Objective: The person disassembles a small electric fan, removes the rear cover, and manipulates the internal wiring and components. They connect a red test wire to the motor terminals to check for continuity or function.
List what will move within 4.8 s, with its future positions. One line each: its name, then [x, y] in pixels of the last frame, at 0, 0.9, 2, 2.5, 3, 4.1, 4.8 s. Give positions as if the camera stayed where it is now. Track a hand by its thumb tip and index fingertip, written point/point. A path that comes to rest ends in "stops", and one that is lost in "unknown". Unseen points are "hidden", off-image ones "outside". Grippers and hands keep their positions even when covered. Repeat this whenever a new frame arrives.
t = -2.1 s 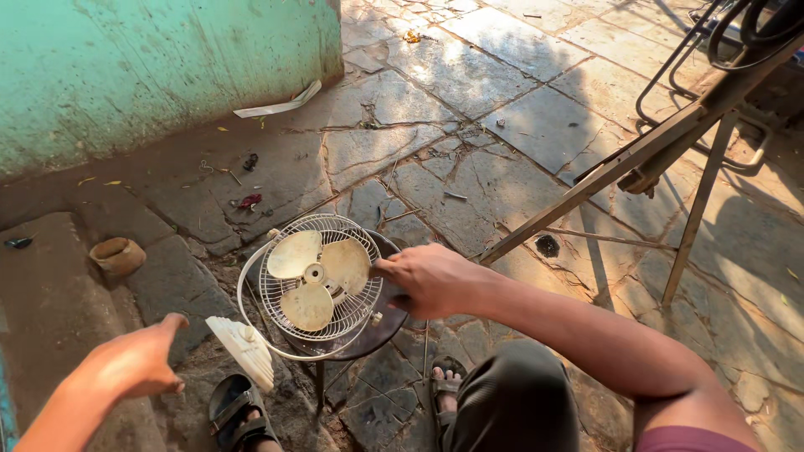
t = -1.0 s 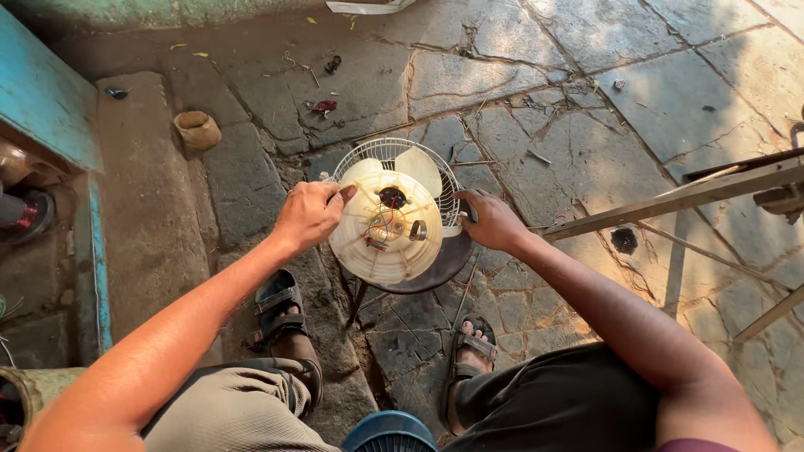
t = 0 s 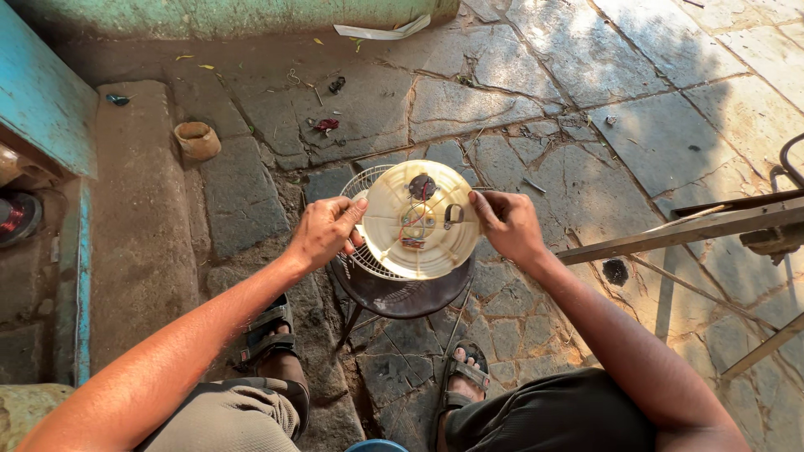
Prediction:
small cream electric table fan: [412, 221] [419, 240] [466, 185] [452, 197] [434, 207] [426, 230] [413, 246]
grey fan power cord: [314, 267] [337, 220] hidden [312, 288] [384, 332] [364, 324] [299, 279]
left hand: [365, 201]/[368, 216] [323, 242]/[334, 199] [263, 336]/[262, 339] [299, 322]/[314, 308] [372, 338]/[356, 324] [354, 336]/[363, 338] [323, 349]/[291, 353]
right hand: [472, 197]/[467, 200] [487, 215]/[479, 207] [569, 126]/[548, 139] [523, 130]/[508, 150] [492, 148]/[481, 168] [520, 163]/[515, 159] [469, 228]/[465, 200]

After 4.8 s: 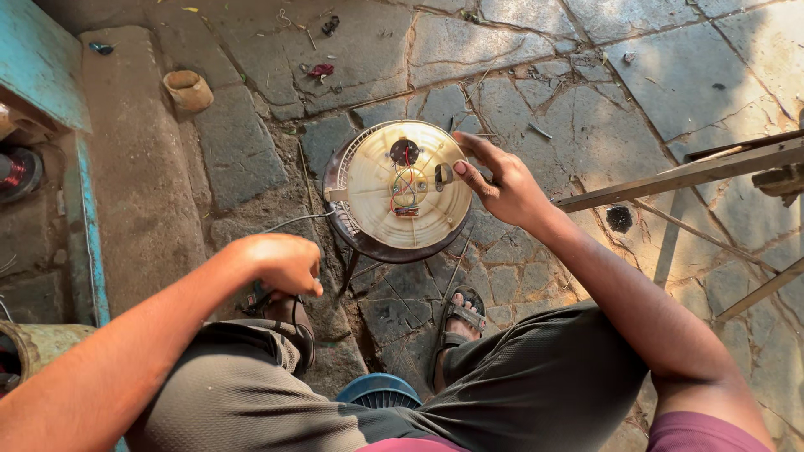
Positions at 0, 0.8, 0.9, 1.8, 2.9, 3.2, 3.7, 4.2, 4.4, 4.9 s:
small cream electric table fan: [402, 186] [404, 209] [403, 207] [398, 196] [418, 135] [419, 132] [395, 135] [451, 179] [431, 183] [408, 177]
grey fan power cord: [291, 222] [296, 233] [297, 223] [306, 122] [274, 144] [293, 168] [285, 118] [308, 134] [310, 217] [304, 227]
left hand: [318, 288]/[288, 292] [278, 215]/[270, 223] [274, 207]/[266, 199] [343, 140]/[329, 157] [419, 172]/[389, 154] [419, 185]/[393, 156] [355, 123]/[331, 113] [358, 131]/[362, 136] [345, 137]/[350, 144] [309, 146]/[319, 160]
right hand: [459, 166]/[455, 137] [468, 300]/[442, 267] [470, 296]/[443, 267] [474, 277]/[450, 249] [445, 199]/[438, 173] [449, 196]/[443, 175] [462, 170]/[458, 155] [534, 170]/[513, 144] [513, 176]/[479, 157] [470, 152]/[454, 126]

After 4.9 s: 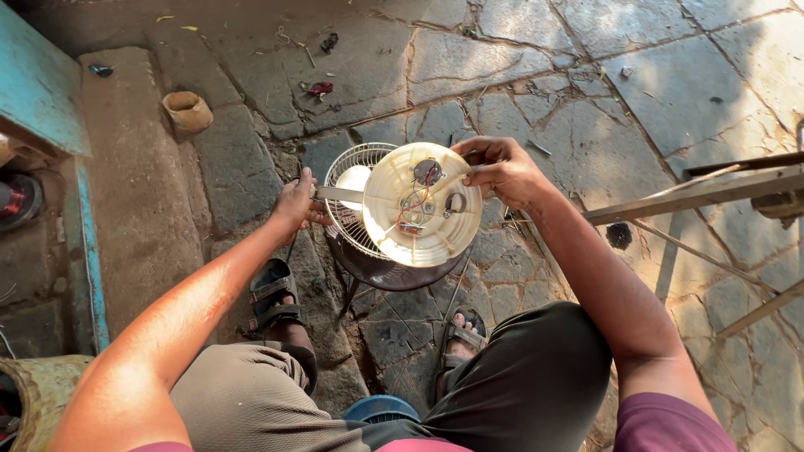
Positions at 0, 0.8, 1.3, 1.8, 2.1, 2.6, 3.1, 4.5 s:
small cream electric table fan: [408, 203] [415, 218] [398, 221] stops
grey fan power cord: [304, 255] [294, 271] [290, 311] [342, 301] [375, 308] [376, 317] [392, 316] [439, 228]
left hand: [309, 173]/[319, 185] [282, 268]/[280, 295] [285, 270]/[270, 297] [322, 307]/[322, 317] [332, 312]/[343, 316] [366, 321]/[379, 303] [395, 299]/[400, 306] [390, 249]/[384, 240]
right hand: [470, 183]/[454, 156] [468, 175]/[463, 168] [457, 197]/[455, 195] [454, 201]/[453, 204] [427, 328]/[428, 309] [393, 333]/[392, 329] [390, 332]/[399, 338] [446, 237]/[452, 233]

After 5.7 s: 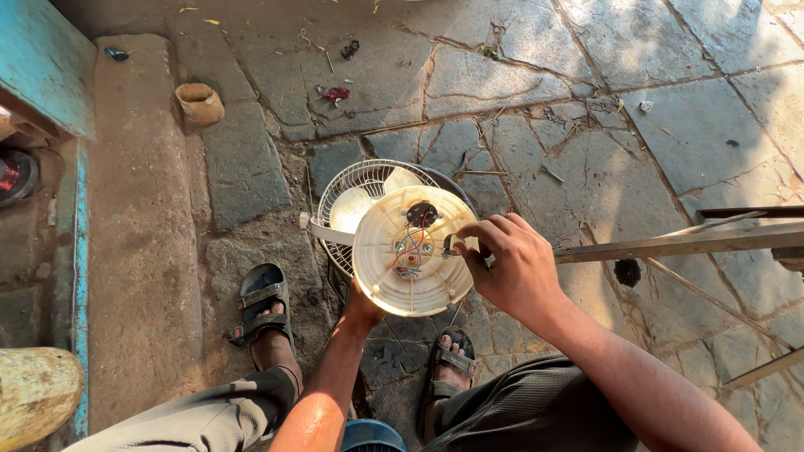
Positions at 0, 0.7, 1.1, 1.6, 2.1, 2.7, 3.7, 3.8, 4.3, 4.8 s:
grey fan power cord: [443, 251] [416, 262] [415, 261] [412, 259] [412, 262] [414, 261] [413, 260] [412, 260] [419, 257] [420, 263]
left hand: [401, 268]/[404, 259] [404, 267]/[407, 260] [398, 265]/[402, 259] [396, 265]/[397, 250] [394, 258]/[394, 242] [401, 252]/[404, 237] [401, 252]/[409, 242] [401, 251]/[409, 241] [401, 257]/[406, 247] [403, 258]/[398, 239]
right hand: [454, 254]/[459, 241] [435, 271]/[417, 260] [427, 268]/[415, 257] [424, 268]/[416, 256] [426, 270]/[417, 258] [423, 268]/[417, 256] [423, 264]/[418, 250] [421, 265]/[417, 252] [433, 261]/[429, 253] [434, 279]/[420, 259]

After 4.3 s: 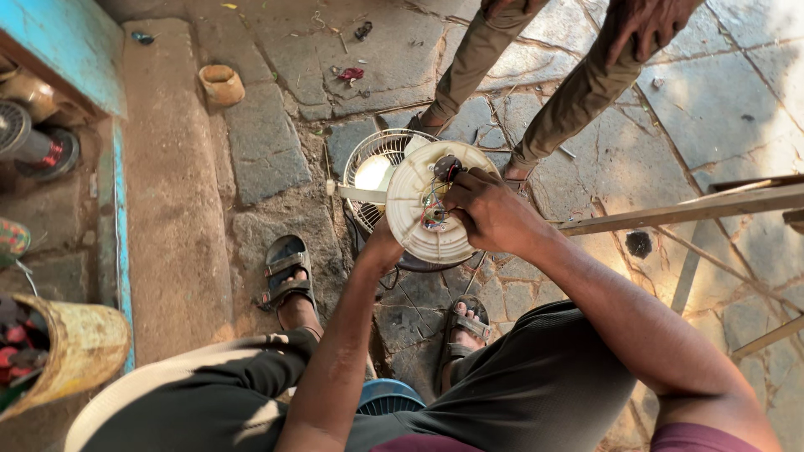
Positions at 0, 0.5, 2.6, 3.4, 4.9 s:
small cream electric table fan: [421, 197] [417, 198] [432, 208] [430, 202] [435, 218]
grey fan power cord: [441, 211] [443, 214] [479, 202] [463, 208] [469, 237]
clear plastic bag with orange contents: hidden hidden hidden outside [482, 1]
right hand: [455, 215]/[451, 207] [456, 230]/[443, 211] [507, 168]/[522, 168] [486, 172]/[488, 178] [494, 189]/[506, 159]

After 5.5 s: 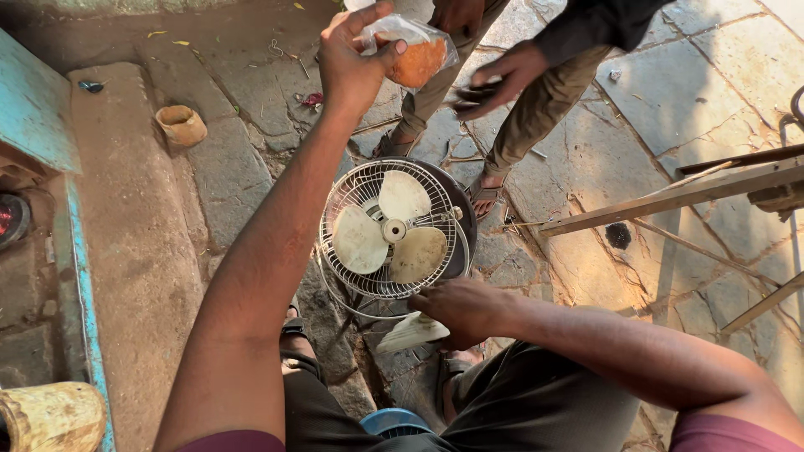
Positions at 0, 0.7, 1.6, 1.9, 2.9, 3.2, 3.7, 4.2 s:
small cream electric table fan: [394, 249] [393, 242] [406, 213] [412, 207] [416, 196] [414, 199] [434, 208] [409, 144]
grey fan power cord: [433, 270] [425, 284] [452, 205] [461, 193] [485, 171] stops
clear plastic bag with orange contents: [412, 53] [449, 35] [449, 35] [449, 35] [449, 35] [449, 35] [449, 35] hidden
left hand: [402, 46]/[391, 8] [407, 152]/[402, 144] [386, 157]/[369, 188] [386, 153]/[370, 183] [391, 138]/[375, 172] [387, 144]/[374, 177] [416, 156]/[400, 181] [377, 150]/[376, 134]
right hand: [445, 357]/[417, 305] [442, 273]/[424, 253] [468, 205]/[471, 196] [485, 189]/[494, 186] [494, 250]/[498, 250] [427, 293]/[417, 254] [431, 247]/[422, 229] [425, 184]/[408, 173]

